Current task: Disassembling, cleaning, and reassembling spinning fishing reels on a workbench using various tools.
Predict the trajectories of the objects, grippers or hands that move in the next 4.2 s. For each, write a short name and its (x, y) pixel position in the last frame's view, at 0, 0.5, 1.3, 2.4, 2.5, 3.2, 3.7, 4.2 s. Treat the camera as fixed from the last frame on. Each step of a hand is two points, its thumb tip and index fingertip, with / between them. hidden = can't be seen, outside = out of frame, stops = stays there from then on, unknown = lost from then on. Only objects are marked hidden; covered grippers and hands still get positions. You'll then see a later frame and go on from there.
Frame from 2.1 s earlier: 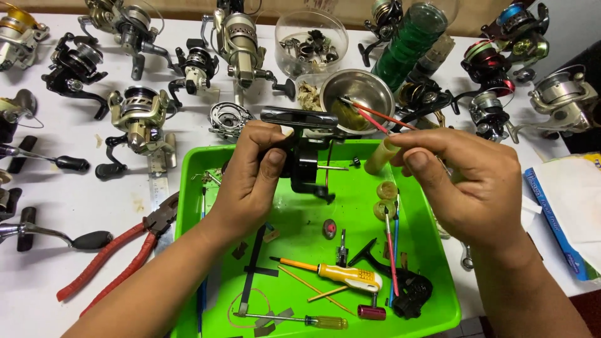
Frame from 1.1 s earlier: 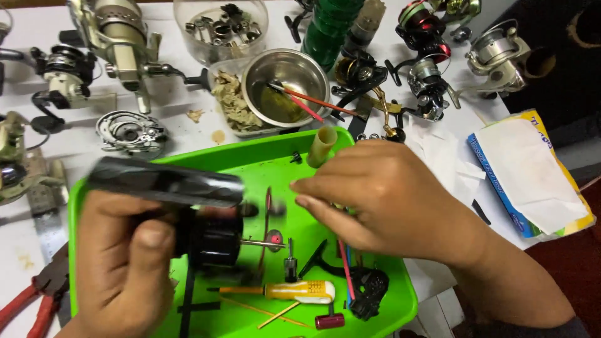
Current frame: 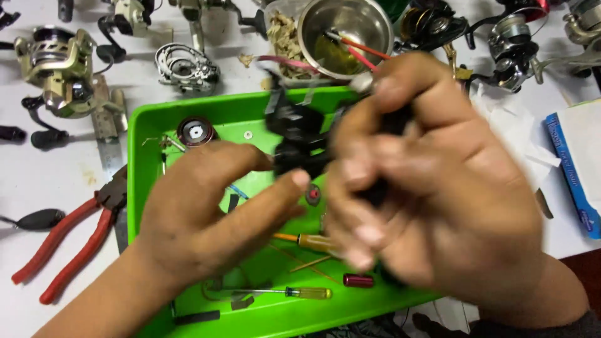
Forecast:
black spinning reel with pink bail: (305, 141) (441, 147) (469, 152) (441, 142) (436, 131) (383, 132) (373, 140) (413, 123)
reel crank handle with red knob: (355, 278) (355, 278) (353, 251) (367, 301) (340, 251) (308, 187) (325, 184) (328, 177)
yellow and white screwdriver: (310, 242) (310, 242) (310, 242) (319, 268) (314, 265) stops
left hand: (297, 197)/(299, 174) (306, 227)/(305, 232) (333, 223)/(299, 219) (334, 263)/(327, 220) (332, 247)/(312, 201) (321, 186)/(319, 163) (321, 182)/(328, 168) (298, 235)/(290, 191)
right hand: (385, 156)/(383, 104) outside/(583, 146) (597, 193)/(575, 167) (567, 166)/(557, 151) (571, 151)/(558, 139) (539, 143)/(485, 190) (534, 158)/(474, 200) outside/(528, 210)

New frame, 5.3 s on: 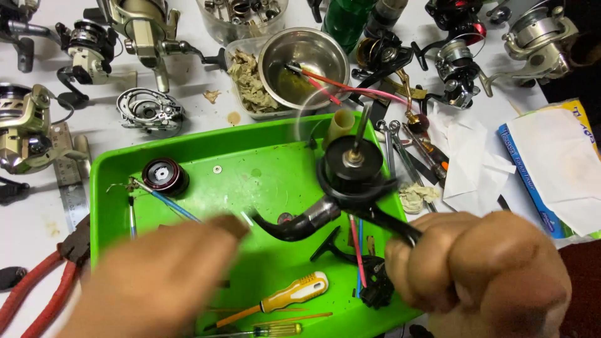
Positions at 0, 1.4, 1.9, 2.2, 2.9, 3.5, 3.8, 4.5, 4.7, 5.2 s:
black spinning reel with pink bail: (355, 171) (336, 150) (340, 162) (360, 138) (373, 134) (341, 157) (342, 161) (358, 148) (342, 148) (350, 158)
reel crank handle with red knob: (286, 230) (279, 213) (279, 219) (297, 201) (306, 192) (267, 217) (273, 198) (294, 216) (300, 212) (306, 206)
left hand: (222, 280)/(242, 231) (281, 259)/(258, 284) (254, 215)/(228, 238) (299, 266)/(266, 268) (278, 273)/(278, 249) (252, 248)/(233, 250) (244, 182)/(225, 172) (243, 225)/(245, 217) (279, 291)/(280, 287) (282, 266)/(267, 254)
right hand: (531, 282)/(474, 296) (371, 214)/(395, 243) (411, 244)/(441, 242) (434, 234)/(457, 250) (444, 210)/(422, 236) (402, 214)/(424, 229) (400, 191)/(426, 203) (475, 159)/(495, 184) (434, 159)/(468, 171) (443, 163)/(464, 163)

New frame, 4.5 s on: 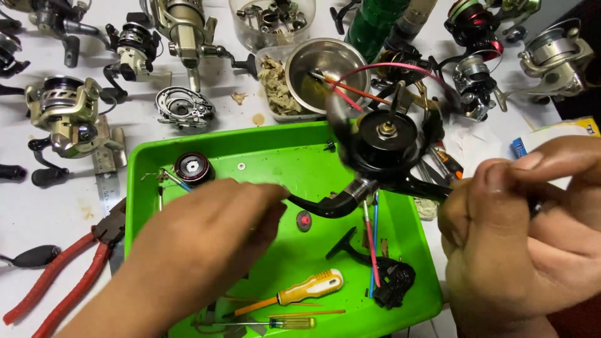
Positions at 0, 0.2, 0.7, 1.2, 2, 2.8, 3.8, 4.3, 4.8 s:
black spinning reel with pink bail: (385, 148) (371, 148) (377, 157) (382, 148) (361, 172) (369, 178) (309, 187) (307, 200) (305, 198)
reel crank handle with red knob: (321, 208) (325, 206) (331, 201) (326, 188) (326, 207) (292, 237) (267, 251) stops
left hand: (273, 215)/(277, 207) (301, 280)/(303, 275) (304, 257)/(292, 245) (306, 249)/(297, 235) (328, 214)/(298, 199) (289, 231)/(268, 228) (282, 234)/(290, 199) (268, 217)/(286, 189) (235, 199)/(279, 187)
right hand: (495, 162)/(514, 184) (457, 160)/(489, 171) (466, 163)/(485, 165) (454, 166)/(450, 159) (406, 182)/(398, 161) (429, 164)/(426, 146) (327, 202)/(318, 200) (357, 180)/(362, 139) (368, 189)/(378, 159)

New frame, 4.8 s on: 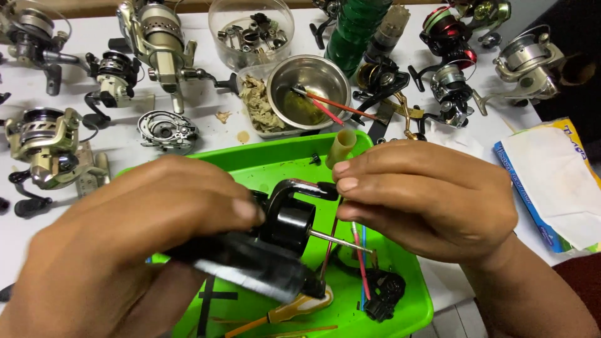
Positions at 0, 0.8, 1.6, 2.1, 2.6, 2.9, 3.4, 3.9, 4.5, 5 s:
black spinning reel with pink bail: (277, 225) (248, 168) (205, 196) (183, 210) (233, 183) (245, 163) (250, 173) (239, 177) (237, 175) (258, 137)
left hand: (205, 231)/(250, 215) (182, 187)/(196, 170) unknown
right hand: (340, 211)/(346, 184) (382, 210)/(383, 190) (315, 296)/(313, 258) (333, 225)/(324, 199) (342, 266)/(331, 279) (345, 192)/(338, 163) (300, 217)/(287, 211) (339, 204)/(315, 198) (330, 227)/(319, 157) (265, 182)/(269, 149)

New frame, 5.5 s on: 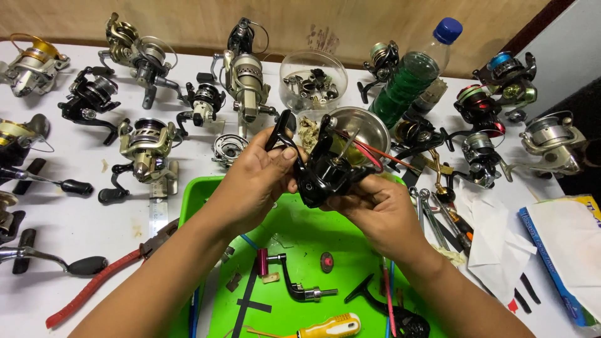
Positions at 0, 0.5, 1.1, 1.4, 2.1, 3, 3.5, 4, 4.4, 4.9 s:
black spinning reel with pink bail: (324, 169) (313, 151) (301, 149) (305, 153) (276, 131) (313, 157) (332, 192) (384, 206) (396, 216) (390, 222)
reel crank handle with red knob: (290, 287) (290, 287) (290, 287) (290, 287) (290, 287) (290, 287) (290, 287) (290, 287) (295, 286) (316, 260)
left hand: (293, 156)/(294, 135) (282, 142)/(273, 122) (276, 148)/(267, 121) (281, 150)/(272, 128) (243, 119)/(225, 102) (285, 145)/(274, 129) (322, 208)/(312, 181) (337, 264)/(331, 215) (307, 293)/(298, 288) (335, 273)/(327, 261)
right hand: (330, 205)/(325, 184) (356, 186)/(370, 137) (373, 171)/(366, 169) (387, 181)/(386, 165) (338, 241)/(332, 226) (357, 213)/(388, 145) (334, 234)/(351, 164) (380, 241)/(394, 177) (407, 250)/(392, 184) (399, 256)/(383, 190)

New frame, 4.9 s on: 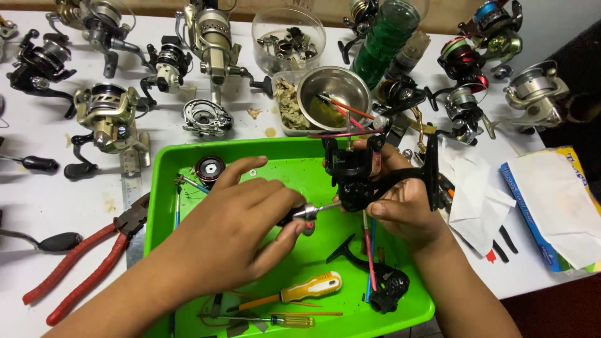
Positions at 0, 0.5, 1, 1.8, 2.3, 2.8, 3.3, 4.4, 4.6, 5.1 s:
black spinning reel with pink bail: (362, 174) (354, 178) (348, 180) (311, 182) (302, 173) stops
reel crank handle with red knob: (286, 216) (290, 206) (291, 204) (281, 191) (274, 178) (269, 177) stops
crumpled stained tissue: hidden hidden hidden hidden hidden hidden (429, 210) (422, 177) (301, 163) (284, 119)
left hand: (304, 226)/(297, 216) (305, 214)/(296, 203) (303, 209)/(290, 203) (284, 201)/(278, 196) (276, 181)/(277, 182) (251, 175)/(261, 164) (215, 150)/(177, 77) (178, 108)/(238, 85) (150, 109)/(225, 67) (87, 131)/(160, 69)
right hand: (371, 207)/(358, 145) (365, 213)/(351, 150) (356, 216)/(350, 151) (313, 216)/(310, 166) (309, 199)/(304, 156) (315, 197)/(312, 154) (468, 166)/(460, 139) (438, 181)/(443, 162) (327, 172)/(308, 154) (298, 140)/(277, 128)

